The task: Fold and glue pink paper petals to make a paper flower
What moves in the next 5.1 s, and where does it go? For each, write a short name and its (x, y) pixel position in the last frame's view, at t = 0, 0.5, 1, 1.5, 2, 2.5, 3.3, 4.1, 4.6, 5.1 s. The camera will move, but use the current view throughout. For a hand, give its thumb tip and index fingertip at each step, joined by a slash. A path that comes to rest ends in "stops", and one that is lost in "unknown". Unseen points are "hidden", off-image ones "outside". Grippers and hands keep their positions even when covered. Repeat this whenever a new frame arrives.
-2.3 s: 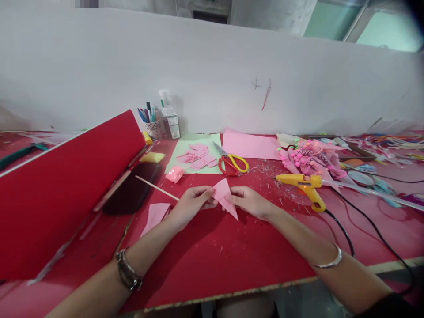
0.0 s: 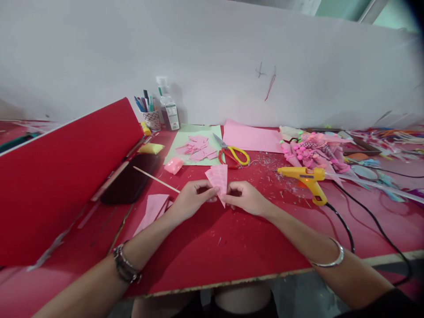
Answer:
folded pink paper petal: (219, 181) (219, 180) (214, 174) (214, 173) (213, 173) (209, 182) (221, 206) (207, 178) (202, 174) (203, 172)
red and yellow scissors: (231, 153) (231, 153) (231, 153) (231, 153) (231, 153) (231, 153) (231, 153) (222, 149) (234, 161) (255, 182)
left hand: (221, 190)/(219, 197) (218, 184)/(217, 195) (214, 181)/(213, 191) (213, 180)/(212, 191) (213, 180)/(213, 190) (218, 184)/(222, 186) (222, 197)/(224, 212) (213, 181)/(220, 189) (209, 177)/(210, 186) (207, 177)/(204, 192)
right hand: (222, 197)/(226, 202) (223, 195)/(227, 203) (223, 198)/(224, 204) (223, 198)/(224, 203) (222, 199)/(224, 204) (219, 209)/(222, 214) (225, 189)/(227, 196) (226, 153)/(228, 151) unknown

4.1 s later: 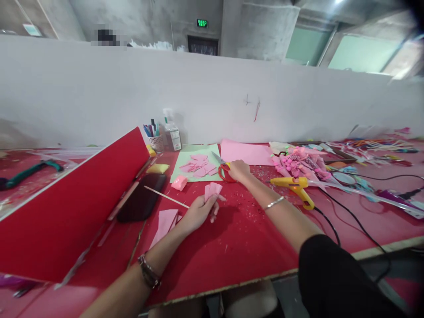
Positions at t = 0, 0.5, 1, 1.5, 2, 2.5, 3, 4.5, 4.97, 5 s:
folded pink paper petal: (213, 192) (208, 189) (210, 187) (204, 183) (204, 183) (206, 187) (205, 187) (212, 198) (211, 201) (210, 201)
red and yellow scissors: (223, 166) (234, 176) (254, 193) (260, 204) (258, 210) (256, 212) stops
left hand: (218, 194)/(224, 201) (215, 191)/(216, 199) (214, 191)/(212, 204) (210, 188)/(207, 196) (210, 189)/(208, 194) (213, 191)/(205, 203) (212, 191)/(206, 206) (220, 201)/(223, 211) (218, 196)/(222, 199) (217, 195)/(221, 199)

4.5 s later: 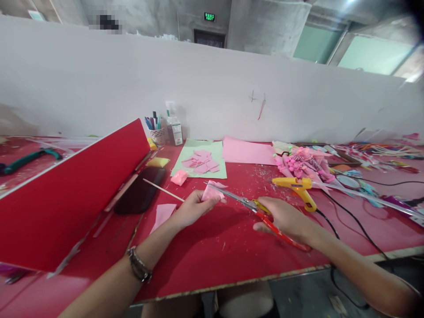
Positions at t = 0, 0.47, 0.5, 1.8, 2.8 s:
folded pink paper petal: (211, 193) (210, 196) (209, 196) (188, 154) (182, 215)
red and yellow scissors: (257, 208) (256, 212) (256, 212) (259, 212) (227, 155)
left hand: (219, 197)/(221, 208) (217, 192)/(222, 195) (217, 191)/(221, 195) (196, 156)/(192, 149) (199, 216)/(190, 220)
right hand: (253, 225)/(264, 217) (252, 224)/(263, 219) (252, 224)/(263, 220) (264, 216)/(268, 216) (227, 154)/(234, 157)

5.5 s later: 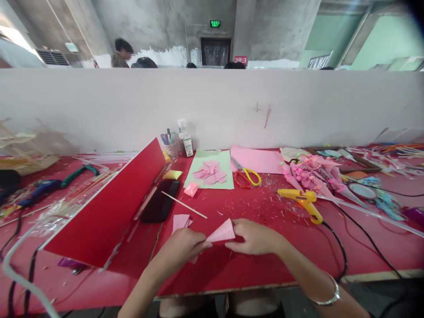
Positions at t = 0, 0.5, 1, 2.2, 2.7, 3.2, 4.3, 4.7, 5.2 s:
folded pink paper petal: (223, 232) (223, 224) (220, 226) (214, 240) (206, 247) (171, 228) (163, 231) stops
red and yellow scissors: (246, 175) (246, 175) (246, 175) (246, 175) (246, 175) (246, 175) (210, 169) (205, 177) (204, 180)
left hand: (211, 242)/(198, 259) (209, 237)/(201, 262) (211, 237)/(208, 257) (205, 261)/(204, 286) (204, 253)/(205, 240) (173, 233)/(161, 218) (218, 188)/(213, 175) (201, 187)/(198, 178) (199, 192)/(198, 184)
right hand: (227, 248)/(218, 245) (227, 227)/(224, 229) (221, 222)/(214, 232) (222, 230)/(223, 235) (208, 246)/(209, 254) (270, 225)/(267, 229) (211, 175)/(210, 172) (220, 166)/(220, 167) unknown

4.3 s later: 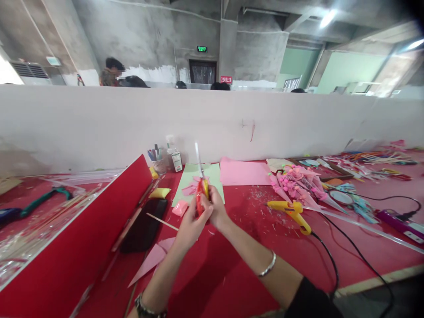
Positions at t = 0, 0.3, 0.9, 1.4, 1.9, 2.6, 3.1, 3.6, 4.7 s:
red and yellow scissors: (201, 187) (195, 195) (195, 200) (200, 203) (200, 205) (212, 201) hidden hidden (245, 191)
pink paper sheet: (245, 172) (245, 172) (246, 172) (246, 171) (246, 172) (230, 151) (229, 136) (228, 187) outside
pink paper sheet: hidden hidden hidden hidden hidden hidden (231, 154) (226, 182) (226, 182)
left hand: (210, 207)/(204, 193) (192, 207)/(189, 197) (190, 212)/(189, 202) (194, 212)/(193, 204) (193, 213)/(193, 203) (206, 207)/(207, 199) unknown
right hand: (202, 193)/(202, 189) (211, 182)/(212, 183) unknown

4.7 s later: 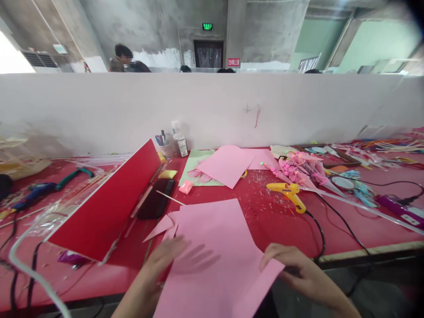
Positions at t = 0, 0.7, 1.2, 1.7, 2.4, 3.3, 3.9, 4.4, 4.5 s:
pink paper sheet: (213, 261) (234, 236) (234, 232) (232, 228) stops
left hand: (183, 269)/(188, 252) (209, 260)/(214, 246) (201, 245)/(196, 226) (200, 246)/(207, 242) (198, 242)/(203, 237) (235, 245)/(236, 226) (217, 251)/(219, 227) (200, 252)/(204, 230) (199, 251)/(204, 230)
right hand: (273, 275)/(261, 276) (273, 232)/(269, 238) (266, 228)/(257, 223) (260, 225)/(255, 220) (261, 224)/(254, 220) (261, 224)/(258, 221) (263, 224)/(260, 222) stops

